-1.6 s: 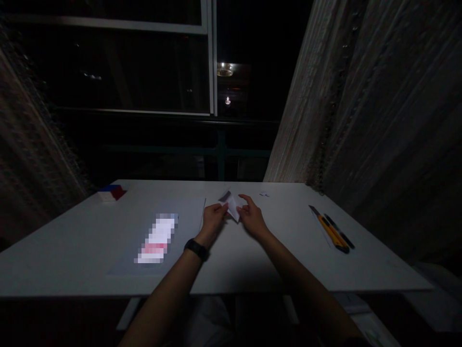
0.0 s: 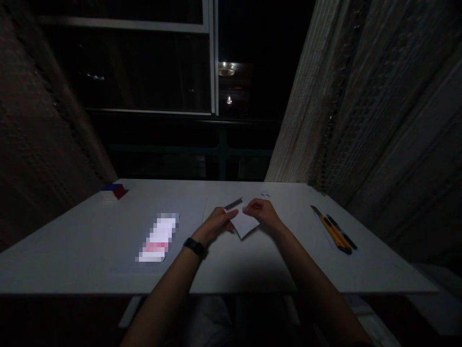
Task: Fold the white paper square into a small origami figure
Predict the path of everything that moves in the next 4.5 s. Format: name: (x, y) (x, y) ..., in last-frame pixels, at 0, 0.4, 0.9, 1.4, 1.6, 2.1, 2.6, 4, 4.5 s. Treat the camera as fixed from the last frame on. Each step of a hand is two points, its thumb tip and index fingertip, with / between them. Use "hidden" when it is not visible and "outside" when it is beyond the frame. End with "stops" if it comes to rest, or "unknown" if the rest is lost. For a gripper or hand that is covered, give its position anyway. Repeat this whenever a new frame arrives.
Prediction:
folded white origami paper: (243, 221) (247, 220) (248, 221) (255, 222) (256, 222) (258, 223) (258, 228) (236, 220) (237, 222)
left hand: (239, 211)/(239, 218) (235, 205)/(233, 212) (235, 205)/(235, 210) (237, 209)/(236, 217) (238, 211)/(237, 217) (237, 214)/(239, 209) stops
right hand: (244, 209)/(248, 211) (248, 214)/(249, 203) (247, 215)/(244, 213) (255, 215)/(250, 214) (257, 216)/(250, 213) (259, 217)/(250, 208) (257, 219)/(250, 214) (242, 205)/(246, 203) (246, 203)/(246, 200)

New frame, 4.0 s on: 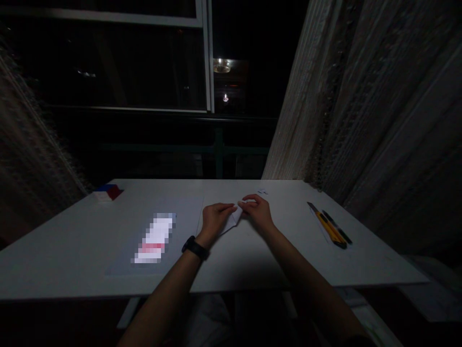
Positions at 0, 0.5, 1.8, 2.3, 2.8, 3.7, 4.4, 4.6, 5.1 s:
folded white origami paper: (233, 218) (234, 220) (227, 211) (226, 211) (235, 218) (239, 219) stops
left hand: (235, 208)/(234, 206) (238, 211)/(236, 204) (226, 200)/(226, 197) (225, 199)/(226, 196) (236, 208)/(238, 205) stops
right hand: (240, 203)/(243, 201) (243, 200)/(243, 197) (228, 214)/(232, 206) (230, 211)/(229, 210) (240, 202)/(241, 206) (244, 202)/(245, 205) (245, 199)/(247, 203) stops

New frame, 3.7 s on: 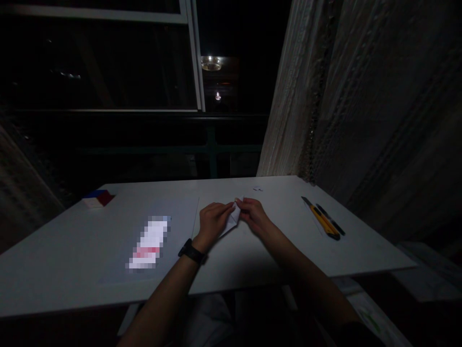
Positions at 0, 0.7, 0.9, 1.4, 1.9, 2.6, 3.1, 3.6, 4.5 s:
folded white origami paper: (232, 219) (232, 216) (232, 216) (233, 216) (232, 218) (226, 216) (225, 217) (224, 215) (218, 229)
left hand: (233, 210)/(235, 205) (232, 208)/(233, 204) (232, 208)/(233, 204) (232, 208)/(234, 205) (231, 206)/(231, 204) (224, 202)/(222, 199) (223, 203)/(221, 204) (222, 202)/(220, 204) (219, 201)/(220, 204)
right hand: (237, 201)/(238, 204) (238, 198)/(240, 202) (238, 198)/(239, 200) (239, 199)/(242, 199) (237, 194)/(238, 197) (226, 190)/(229, 195) (225, 197)/(228, 203) (226, 203)/(228, 208) (218, 217)/(224, 222)

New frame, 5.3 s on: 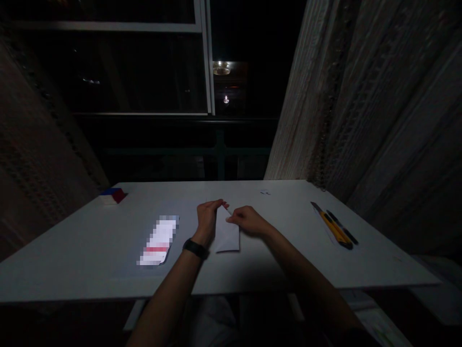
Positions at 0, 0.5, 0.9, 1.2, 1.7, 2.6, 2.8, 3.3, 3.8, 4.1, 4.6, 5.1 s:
folded white origami paper: (227, 231) (229, 229) (226, 225) (230, 211) (236, 217) (237, 220) (237, 220) (237, 220) (233, 216) (230, 214) (227, 210) (228, 210)
left hand: (224, 201)/(224, 202) (229, 202)/(229, 207) (223, 197)/(225, 203) (227, 200)/(227, 201) (237, 208)/(239, 202) (239, 209)/(241, 204) (238, 209)/(239, 203) (238, 209)/(239, 204) (231, 205)/(231, 201) (227, 203)/(227, 198) (224, 200)/(221, 196) (226, 199)/(225, 201)
right hand: (227, 220)/(234, 225) (229, 217)/(236, 222) (228, 216)/(236, 223) (234, 205)/(239, 214) (242, 197)/(245, 205) (244, 197)/(245, 201) (242, 198)/(245, 205) (243, 198)/(249, 202) (235, 204)/(238, 212) (233, 206)/(237, 215) (233, 207)/(235, 215) (234, 210)/(234, 198)

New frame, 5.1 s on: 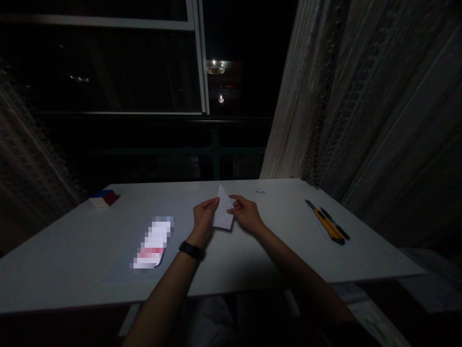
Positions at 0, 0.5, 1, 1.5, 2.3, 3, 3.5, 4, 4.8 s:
folded white origami paper: (223, 210) (226, 205) (225, 213) (227, 220) (230, 220) (233, 221) (228, 209) (229, 208) (234, 217)
left hand: (221, 199)/(220, 200) (225, 200)/(224, 198) (226, 205)/(226, 201) (230, 210)/(229, 212) (228, 210)/(232, 208) (235, 215)/(235, 207) (226, 203)/(226, 207) (226, 204)/(222, 198) (232, 212)/(232, 207)
right hand: (229, 210)/(229, 197) (234, 201)/(229, 199) (231, 204)/(228, 207) (234, 205)/(231, 201) (248, 205)/(243, 205) (241, 200)/(240, 195) (233, 209)/(235, 208) (236, 206)/(237, 207) (236, 208)/(236, 201)

